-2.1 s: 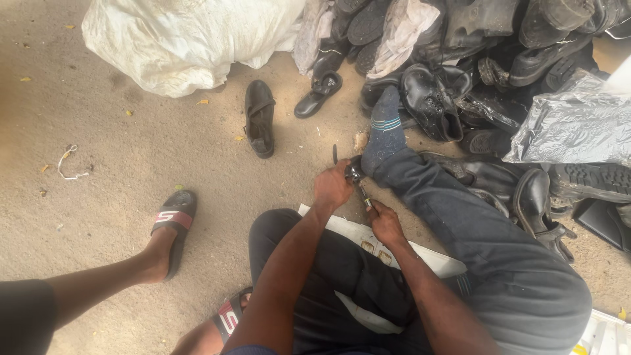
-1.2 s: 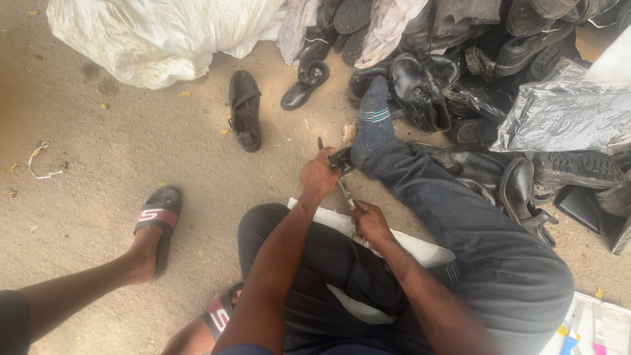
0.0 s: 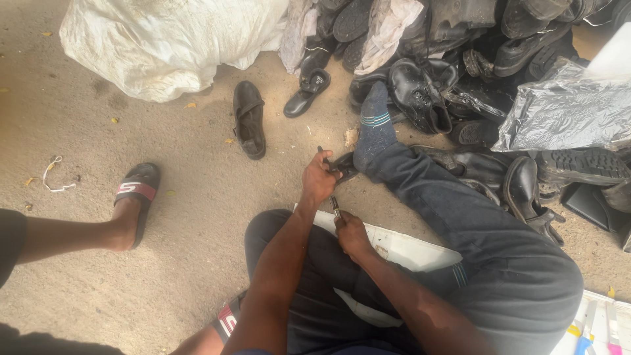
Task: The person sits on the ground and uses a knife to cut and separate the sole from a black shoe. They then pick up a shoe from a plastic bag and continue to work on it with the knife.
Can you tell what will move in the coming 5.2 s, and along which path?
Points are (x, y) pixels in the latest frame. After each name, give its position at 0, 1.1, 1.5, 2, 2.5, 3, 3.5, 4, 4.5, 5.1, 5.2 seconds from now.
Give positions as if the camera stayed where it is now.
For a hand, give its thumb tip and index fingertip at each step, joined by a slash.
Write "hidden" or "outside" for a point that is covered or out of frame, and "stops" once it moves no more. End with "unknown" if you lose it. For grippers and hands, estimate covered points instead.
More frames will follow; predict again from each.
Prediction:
knife with yellow handle: (337, 211) (337, 235) (343, 239) (364, 245) (385, 211) (367, 189) (373, 201) (378, 185) (391, 215) (359, 186) (362, 185)
small black strap shoe (upper): (342, 168) (345, 194) (346, 199) (348, 192) (357, 165) (348, 143) (357, 152) (362, 143) (360, 188) (332, 164) (335, 162)
left hand: (340, 174)/(329, 154) (342, 203)/(331, 175) (336, 220)/(338, 217) (354, 221)/(354, 214) (383, 184)/(377, 178) (372, 156)/(370, 154) (379, 157)/(377, 152) (387, 158)/(387, 150) (377, 195)/(378, 191) (350, 163)/(350, 156) (353, 161)/(351, 154)
right hand: (337, 216)/(334, 215) (343, 245)/(337, 244) (348, 248)/(343, 244) (365, 248)/(360, 249) (386, 215)/(386, 225) (368, 196)/(366, 199) (369, 205)/(370, 203) (377, 190)/(373, 190) (392, 220)/(389, 219) (359, 192)/(356, 199) (362, 192)/(358, 198)

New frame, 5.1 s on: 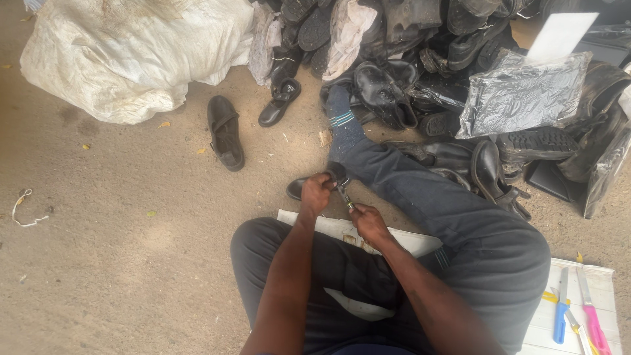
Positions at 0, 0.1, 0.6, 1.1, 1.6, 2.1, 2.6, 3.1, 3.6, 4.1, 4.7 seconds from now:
knife with yellow handle: (348, 202) (350, 201) (335, 215) (333, 228) (331, 215) (307, 230) (287, 255) (287, 265) (293, 264) (296, 266) (309, 249)
small black strap shoe (upper): (317, 182) (321, 180) (316, 178) (300, 198) (301, 190) (282, 196) (269, 208) (274, 213) (280, 215) (285, 212) (286, 211)
left hand: (336, 180)/(335, 172) (339, 177)/(336, 170) (327, 170)/(323, 165) (305, 184)/(304, 183) (317, 211)/(310, 201) (292, 206)/(286, 202) (278, 216)/(274, 216) (281, 217)/(280, 213) (283, 216)/(285, 213) (284, 211)/(284, 207) (291, 209)/(290, 206)
right hand: (349, 208)/(347, 216) (352, 208)/(348, 215) (332, 221)/(333, 218) (331, 233)/(334, 229) (330, 220)/(330, 215) (309, 236)/(309, 242) (291, 259)/(291, 269) (285, 277)/(286, 281) (291, 272)/(290, 280) (289, 275)/(291, 277) (302, 261)/(304, 256)

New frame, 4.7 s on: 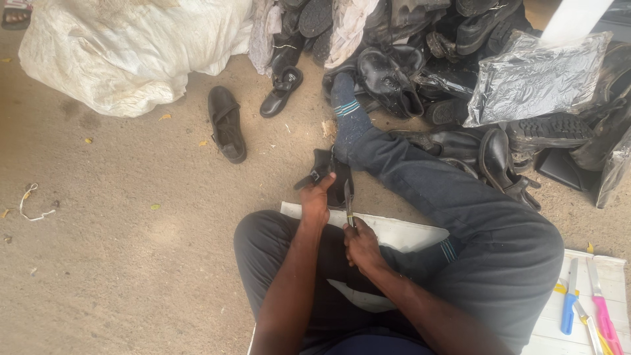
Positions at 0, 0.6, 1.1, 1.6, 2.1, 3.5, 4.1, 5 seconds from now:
knife with yellow handle: (350, 214) (345, 195) (342, 196) (332, 210) (341, 207) (350, 214) (361, 202) (367, 201)
small black strap shoe (upper): (326, 177) (316, 180) (311, 187) (305, 193) (293, 190) (310, 175) (324, 174) (338, 175)
black shoe sole with white stitching: hidden (340, 175) (339, 177) (331, 183) (327, 177) (331, 177) (338, 174) (345, 168)
left hand: (332, 175)/(330, 173) (320, 185)/(312, 185) (321, 194)/(316, 192) (315, 201)/(311, 200) (305, 195)/(302, 197) (322, 185)/(316, 183) (336, 192)/(325, 181) (340, 196)/(343, 184)
right hand: (345, 224)/(344, 222) (341, 200)/(341, 192) (344, 199)/(338, 193) (338, 216)/(332, 203) (351, 219)/(347, 211) (357, 222)/(352, 221) (368, 210)/(364, 202) (373, 209)/(372, 205)

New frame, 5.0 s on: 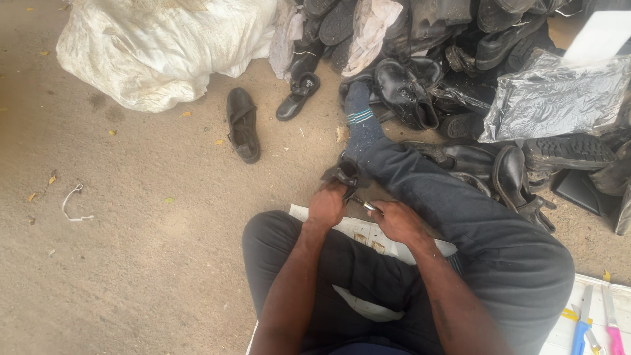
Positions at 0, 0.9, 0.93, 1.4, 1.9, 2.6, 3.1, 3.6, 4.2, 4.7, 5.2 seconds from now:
knife with yellow handle: (367, 205) (378, 214) (378, 214) (399, 202) (377, 202) (357, 173) (348, 181) (374, 175) (366, 183) (362, 189) (356, 184)
small black strap shoe (upper): (340, 177) (283, 144) (303, 134) hidden hidden hidden hidden hidden hidden hidden hidden
black shoe sole with white stitching: (349, 172) (340, 184) (340, 184) (340, 184) (336, 191) hidden hidden hidden hidden hidden hidden
larger black strap shoe: (243, 125) (243, 125) (243, 125) (243, 125) (243, 125) (240, 105) (232, 116) (293, 153) (318, 157) (332, 166) (338, 164)
left hand: (341, 198)/(345, 186) (285, 145)/(274, 137) (313, 134)/(301, 124) (443, 140)/(435, 124) (331, 194)/(333, 202) (262, 98)/(246, 105) (243, 131)/(225, 123) (284, 170)/(278, 158) (316, 170)/(317, 168) (331, 166)/(324, 167) (341, 155)/(324, 168)
right hand: (372, 213)/(372, 210) (383, 223)/(386, 218) (382, 223)/(385, 218) (393, 209)/(397, 206) (382, 215)/(384, 209) (363, 187)/(365, 179) (351, 190)/(352, 181) (377, 189)/(381, 177) (370, 197)/(373, 187) (366, 202)/(370, 197) (357, 193)/(361, 189)

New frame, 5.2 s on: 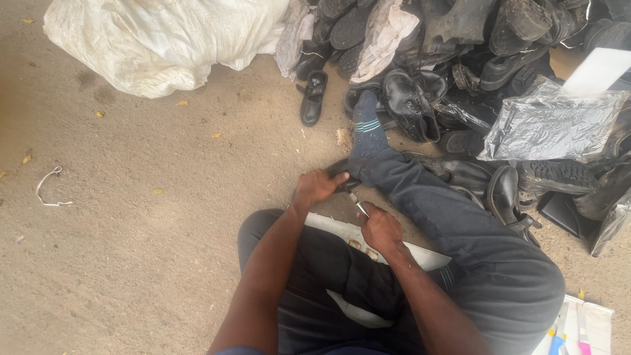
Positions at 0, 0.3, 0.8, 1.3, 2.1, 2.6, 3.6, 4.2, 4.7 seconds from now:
knife with yellow handle: (359, 205) (351, 200) (354, 210) (348, 212) (341, 216) (337, 221) (327, 241) (385, 210) (378, 267)
larger black strap shoe: (336, 177) (336, 178) (336, 180) (336, 178) (337, 179) (337, 180) (336, 182) (342, 182) (353, 189)
left hand: (346, 175)/(327, 185) (339, 190)/(329, 188) (336, 188)/(328, 186) (337, 186)/(334, 183) (336, 187)/(330, 185) (336, 188)/(331, 185) (334, 193)/(334, 187) (351, 211)/(353, 206) (367, 201)/(361, 197)
right hand: (360, 215)/(364, 211) (351, 206)/(353, 198) (357, 221)/(359, 213) (352, 221)/(346, 221) (343, 222)/(337, 224) (337, 225)/(332, 233) (331, 253)/(327, 262) (384, 228)/(378, 224) (378, 281)/(372, 278)

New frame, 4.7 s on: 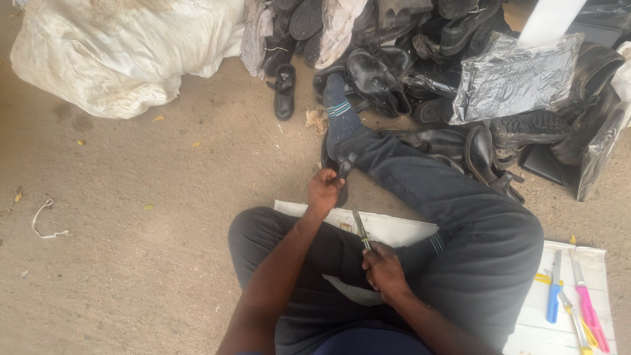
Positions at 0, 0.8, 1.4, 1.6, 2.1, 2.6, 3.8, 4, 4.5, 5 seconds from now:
knife with yellow handle: (364, 238) (353, 213) (352, 227) (351, 220) (341, 223) (365, 231) (354, 202) (351, 198) (346, 198) (349, 206)
larger black strap shoe: (336, 171) (339, 171) (340, 172) (339, 168) (340, 169) (349, 174) (311, 181) stops
left hand: (345, 178)/(338, 175) (348, 180)/(343, 176) (346, 175)/(338, 173) (345, 174)/(337, 171) (338, 164)/(333, 162) (352, 195)/(351, 192) (339, 163)/(337, 160) (335, 163)/(335, 163) (331, 162)/(332, 161) (324, 159)/(324, 155)
right hand: (365, 251)/(361, 249) (351, 218)/(352, 213) (347, 235)/(348, 235) (345, 228)/(343, 232) (338, 234)/(337, 242) (362, 236)/(360, 242) (356, 207)/(358, 210) (350, 205)/(351, 210) (346, 202)/(343, 210) (347, 208)/(347, 205)

